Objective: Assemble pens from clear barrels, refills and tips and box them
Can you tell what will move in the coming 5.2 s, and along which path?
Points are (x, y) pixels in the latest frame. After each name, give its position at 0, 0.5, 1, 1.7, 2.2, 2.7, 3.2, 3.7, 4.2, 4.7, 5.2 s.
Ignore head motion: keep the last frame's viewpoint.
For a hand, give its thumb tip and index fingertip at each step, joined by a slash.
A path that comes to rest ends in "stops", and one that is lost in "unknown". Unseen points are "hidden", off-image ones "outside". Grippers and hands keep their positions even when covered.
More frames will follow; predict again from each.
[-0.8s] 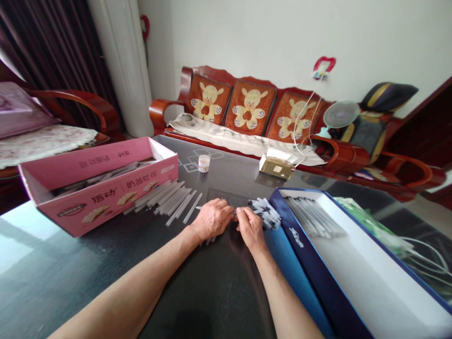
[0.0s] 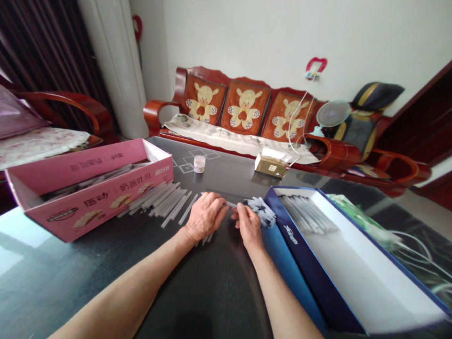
clear pen barrel: (226, 202) (215, 198) (221, 204) (226, 207) (226, 207) (227, 208) (226, 206) (229, 212) stops
clear pen cap: hidden hidden hidden hidden (262, 223) (250, 217) (236, 210) (236, 212) (235, 213) (235, 214) hidden
left hand: (226, 207)/(226, 204) (219, 196)/(219, 189) (221, 205)/(222, 203) (225, 210)/(228, 206) (224, 210)/(227, 206) (225, 211)/(228, 208) (224, 209)/(227, 204) (226, 214)/(232, 209) (227, 215)/(231, 213) (227, 216)/(232, 216) (228, 213)/(236, 209)
right hand: (240, 203)/(233, 210) (221, 216)/(215, 224) (264, 205)/(261, 204) (262, 226)/(259, 225) (265, 224)/(262, 222) (248, 214)/(250, 220) (241, 211)/(240, 209) (240, 212)/(235, 207) (239, 211)/(236, 207) (238, 212)/(235, 210) (236, 218)/(233, 213)

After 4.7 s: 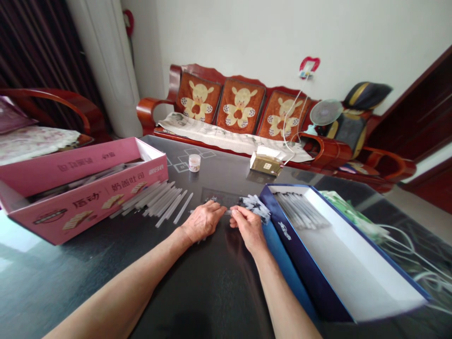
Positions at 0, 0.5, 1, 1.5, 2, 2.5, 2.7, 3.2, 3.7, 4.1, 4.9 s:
clear pen barrel: (226, 212) (227, 211) (295, 206) hidden hidden hidden hidden hidden hidden hidden hidden
clear pen barrel: (184, 208) (184, 208) hidden hidden hidden (195, 191) (208, 207) (217, 202) (210, 198) (197, 195) (208, 192)
left hand: (221, 214)/(227, 214) (222, 211)/(231, 207) (206, 198)/(211, 184) (200, 195)/(205, 189) (192, 196)/(193, 192) (194, 196)/(196, 189) (211, 196)/(214, 193) (215, 203)/(216, 194) (210, 193)/(206, 190) (197, 189)/(197, 185) (206, 194)/(207, 183)
right hand: (233, 210)/(230, 208) (231, 215)/(227, 211) (308, 214)/(305, 216) (293, 204)/(294, 208) (233, 223)/(229, 225) (234, 221)/(230, 223) (244, 216)/(240, 213) (261, 213)/(258, 211) (250, 229)/(246, 225) (226, 226)/(218, 224) (218, 236)/(214, 240)

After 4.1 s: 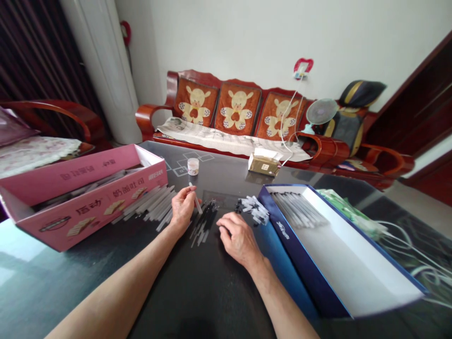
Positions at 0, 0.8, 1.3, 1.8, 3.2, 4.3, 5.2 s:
clear pen barrel: (196, 199) (206, 195) (211, 195) (222, 204) (227, 206) (228, 215) (212, 212)
thin pen refill: hidden (213, 244) (211, 240) (243, 217) (240, 203) hidden hidden
left hand: (196, 192)/(196, 188) (205, 197)/(206, 186) (209, 198)/(207, 195) (214, 207)/(222, 199) (221, 212)/(230, 201) (227, 218)/(230, 213) (226, 217)/(230, 213)
right hand: (225, 227)/(217, 226) (218, 238)/(214, 242) (216, 236)/(212, 238) (252, 207)/(264, 193) (250, 208)/(246, 205) (236, 216)/(235, 212) (233, 216)/(232, 214)

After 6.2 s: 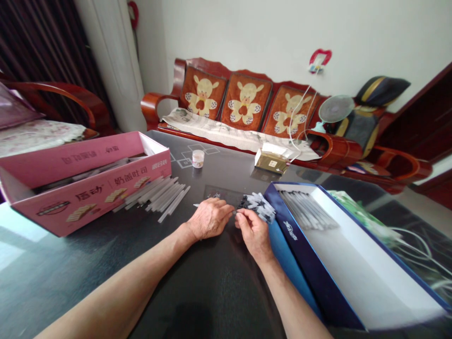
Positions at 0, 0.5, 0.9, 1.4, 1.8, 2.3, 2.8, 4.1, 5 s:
clear pen barrel: (215, 209) (218, 209) (218, 210) (226, 197) (223, 202) (219, 196) (215, 196) (209, 190) (223, 200)
left hand: (232, 215)/(233, 212) (233, 216)/(235, 213) (232, 217)/(234, 215) (228, 198)/(226, 208) (228, 199)/(230, 193) (219, 199)/(218, 197) (216, 196)/(216, 197) (208, 192)/(210, 191) (221, 204)/(227, 197)
right hand: (240, 214)/(237, 213) (244, 213)/(239, 219) (244, 211)/(238, 223) (247, 210)/(237, 215) (226, 222)/(219, 228) (274, 209)/(269, 206) (258, 205)/(253, 204) (267, 202)/(261, 199) (238, 200)/(241, 194)

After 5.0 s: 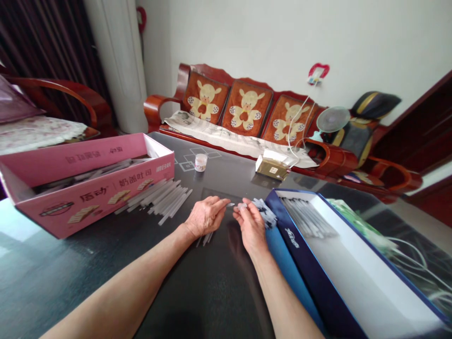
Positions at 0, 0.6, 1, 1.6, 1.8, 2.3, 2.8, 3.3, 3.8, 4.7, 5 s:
clear pen barrel: (227, 205) (226, 208) (227, 210) (228, 211) (229, 211) (245, 198) (296, 211) hidden hidden hidden hidden
clear pen barrel: (176, 206) (176, 206) (176, 206) (176, 206) (176, 206) (176, 206) hidden hidden hidden hidden (199, 198)
clear pen cap: (237, 205) (232, 208) (233, 211) (233, 212) (233, 212) (262, 205) hidden hidden hidden hidden hidden
left hand: (224, 209)/(230, 202) (224, 211)/(228, 210) (228, 212)/(222, 217) (228, 214)/(222, 219) (227, 212)/(223, 215) (224, 206)/(230, 190) (199, 189)/(201, 182) (205, 199)/(209, 194) (199, 195)/(204, 189) (200, 195)/(204, 190) (203, 192)/(207, 186)
right hand: (241, 206)/(244, 200) (236, 209)/(237, 204) (237, 209)/(237, 206) (235, 212)/(236, 209) (235, 211)/(236, 209) (268, 209)/(264, 208) (304, 223)/(302, 227) (258, 212)/(252, 210) (229, 225)/(219, 219) (227, 231)/(217, 233) (225, 231)/(214, 233)

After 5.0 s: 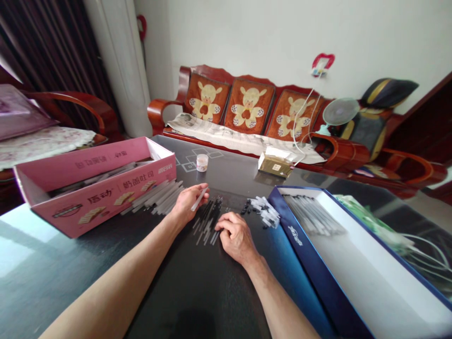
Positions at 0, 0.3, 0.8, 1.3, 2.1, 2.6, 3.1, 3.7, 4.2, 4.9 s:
clear pen barrel: (199, 198) (203, 193) (202, 181) (214, 192) (226, 200) (228, 207) (214, 208) stops
thin pen refill: (216, 235) (216, 235) (216, 235) (217, 238) (249, 208) (259, 204) (242, 205) hidden hidden hidden
left hand: (204, 191)/(207, 185) (209, 191)/(210, 183) (211, 187)/(211, 182) (214, 195)/(216, 187) (225, 204)/(231, 194) (225, 209)/(233, 204) (227, 210)/(235, 203) (228, 209)/(233, 203) (229, 211)/(233, 207) (229, 212)/(231, 211)
right hand: (227, 230)/(215, 231) (226, 230)/(214, 229) (226, 231)/(218, 232) (224, 233)/(218, 234) (258, 202)/(272, 192) (267, 201)/(283, 195) (257, 202)/(258, 197) (246, 215)/(240, 208) (238, 210)/(235, 205) (235, 211)/(232, 207)

